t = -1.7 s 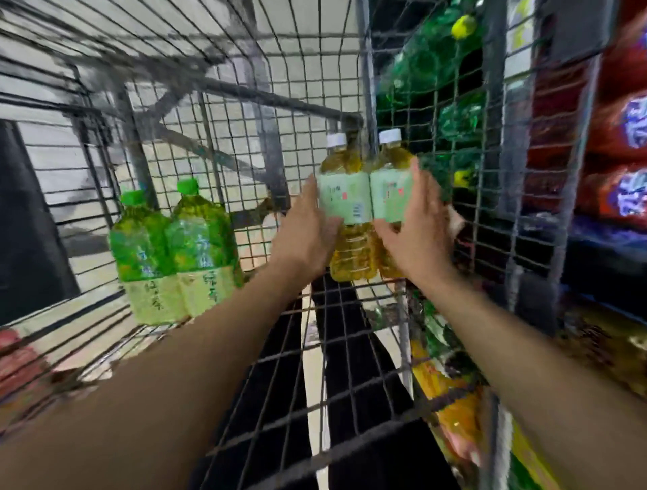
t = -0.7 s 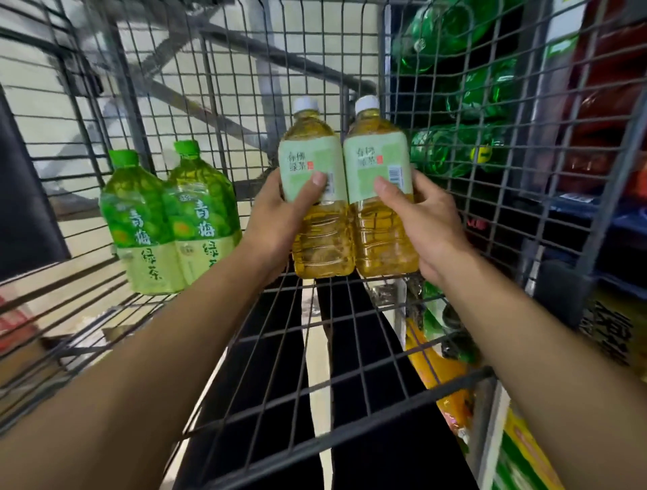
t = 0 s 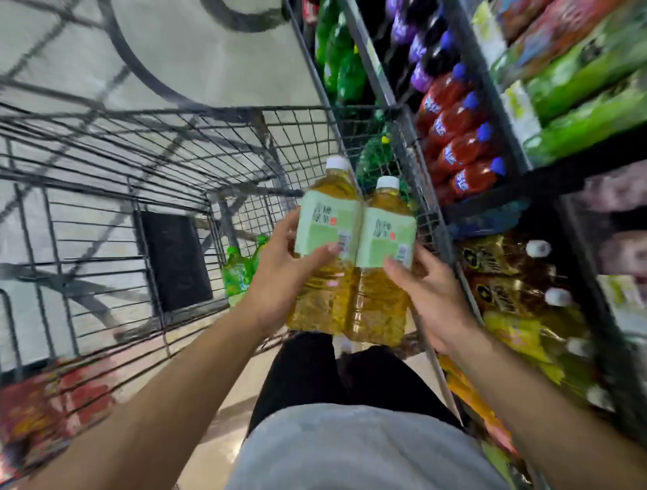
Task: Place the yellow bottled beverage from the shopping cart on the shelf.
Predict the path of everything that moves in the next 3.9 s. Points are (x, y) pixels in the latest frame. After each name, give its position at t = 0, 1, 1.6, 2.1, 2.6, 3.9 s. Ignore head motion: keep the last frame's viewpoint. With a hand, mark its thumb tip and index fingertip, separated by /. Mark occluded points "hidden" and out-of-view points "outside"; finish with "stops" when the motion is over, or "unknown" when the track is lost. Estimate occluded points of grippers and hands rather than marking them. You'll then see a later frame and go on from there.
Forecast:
large yellow tea bottle with white cap: (326, 251) outside outside outside outside outside
large yellow tea bottle with white cap: (383, 263) outside outside outside outside outside
left hand: (345, 249)/(318, 217) outside outside outside outside outside
right hand: (386, 263)/(385, 246) outside outside outside outside outside

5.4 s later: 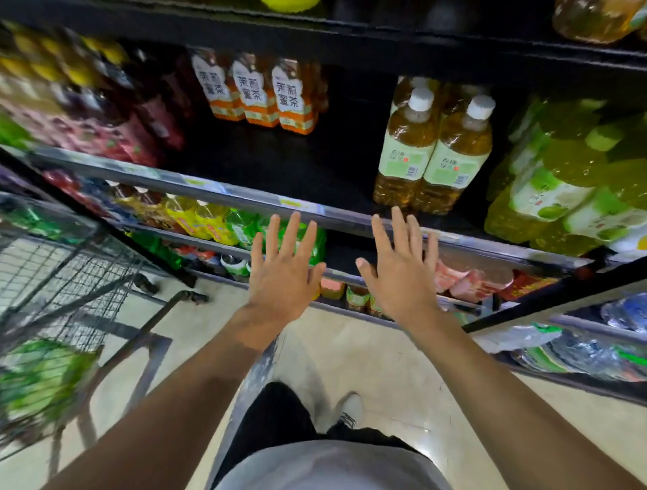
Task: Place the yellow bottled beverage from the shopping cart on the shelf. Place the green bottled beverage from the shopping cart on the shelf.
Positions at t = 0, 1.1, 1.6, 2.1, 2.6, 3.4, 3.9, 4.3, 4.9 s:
green plum tea bottle with green cap: (22, 389) (22, 389) (22, 389) (22, 389) (22, 389) (29, 379) (18, 381) (4, 379) outside
green plum tea bottle with green cap: (56, 372) (56, 372) (56, 372) (56, 372) (56, 372) (72, 347) (70, 349) (51, 346) outside
left hand: (321, 260)/(310, 219) outside outside outside (24, 382)/(10, 394) (33, 378)/(18, 395) (26, 371)/(11, 392) (14, 368)/outside outside
right hand: (361, 255)/(379, 214) outside outside outside (38, 364)/(42, 343) (45, 355)/(59, 329) (46, 361)/(54, 334) (28, 356)/(35, 330) outside

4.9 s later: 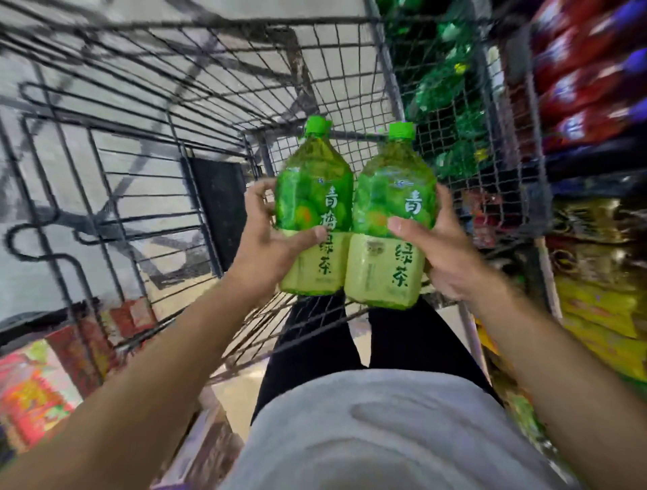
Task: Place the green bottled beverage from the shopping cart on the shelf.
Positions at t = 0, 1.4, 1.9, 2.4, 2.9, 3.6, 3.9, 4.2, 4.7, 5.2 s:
green plum tea bottle with green cap: (314, 210) outside outside outside outside outside outside outside outside outside
green plum tea bottle with green cap: (392, 217) outside outside outside outside outside outside outside outside outside
left hand: (319, 235)/(282, 191) outside outside outside outside outside outside outside outside outside/(638, 489)
right hand: (380, 228)/(412, 186) outside outside outside outside outside outside outside outside outside

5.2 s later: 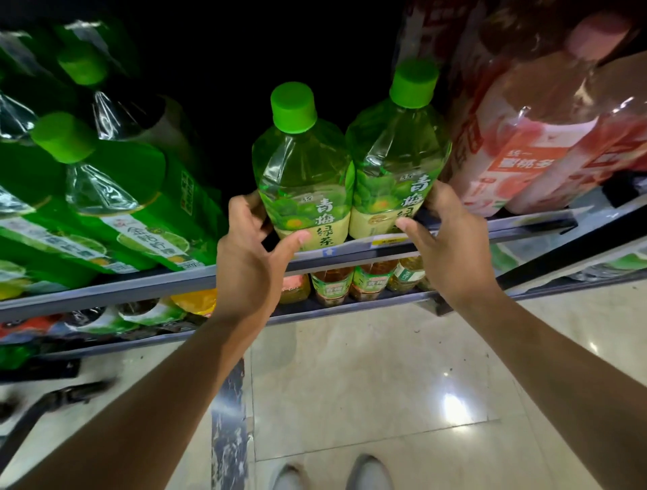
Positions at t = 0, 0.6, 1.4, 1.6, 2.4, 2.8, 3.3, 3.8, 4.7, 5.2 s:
left hand: (308, 234)/(272, 207) (290, 252)/(260, 218) unknown
right hand: (398, 219)/(412, 190) (423, 260)/(446, 229) unknown

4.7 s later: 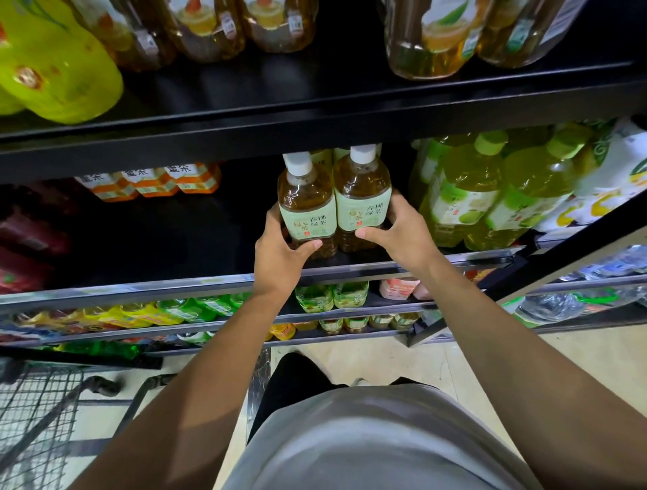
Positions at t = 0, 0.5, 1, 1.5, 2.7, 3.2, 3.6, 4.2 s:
yellow-capped tea bottle with green and white label: (433, 30) (433, 30) (433, 30) (433, 30) (433, 30) outside outside outside
yellow-capped tea bottle with green and white label: (528, 28) (528, 28) (528, 28) (528, 28) (528, 28) outside outside outside
left hand: (319, 242)/(287, 206) (322, 232)/(293, 196) (319, 239)/(289, 212) (300, 266)/(272, 209) (449, 36)/outside (453, 14)/outside (465, 11)/outside (453, 3)/outside
right hand: (356, 233)/(371, 194) (358, 223)/(377, 195) (356, 241)/(385, 197) (327, 252)/(363, 201) (583, 42)/outside outside outside outside

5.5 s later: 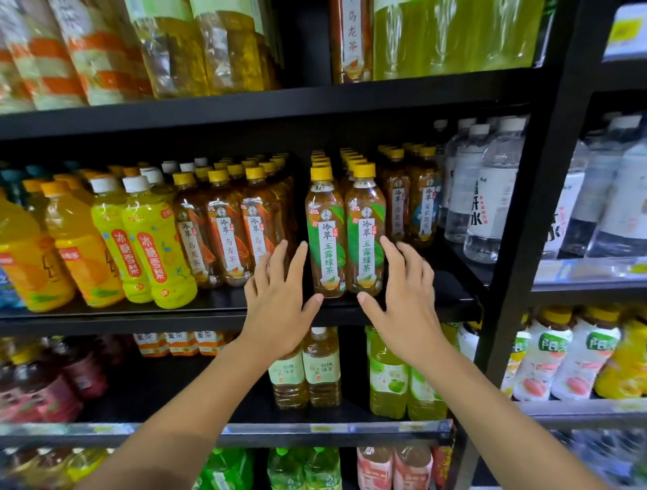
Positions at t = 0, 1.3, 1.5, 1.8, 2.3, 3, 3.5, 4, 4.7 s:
slim white-capped tea bottle with pale green label: (169, 38) outside outside outside outside outside outside outside outside
slim white-capped tea bottle with pale green label: (231, 35) outside outside outside outside outside outside outside outside
left hand: (319, 289)/(300, 240) (185, 3)/outside (184, 15)/outside outside (174, 21)/outside (169, 12)/outside (158, 11)/outside (172, 24)/outside (180, 23)/outside
right hand: (363, 291)/(385, 239) outside outside outside (208, 10)/outside outside outside outside outside

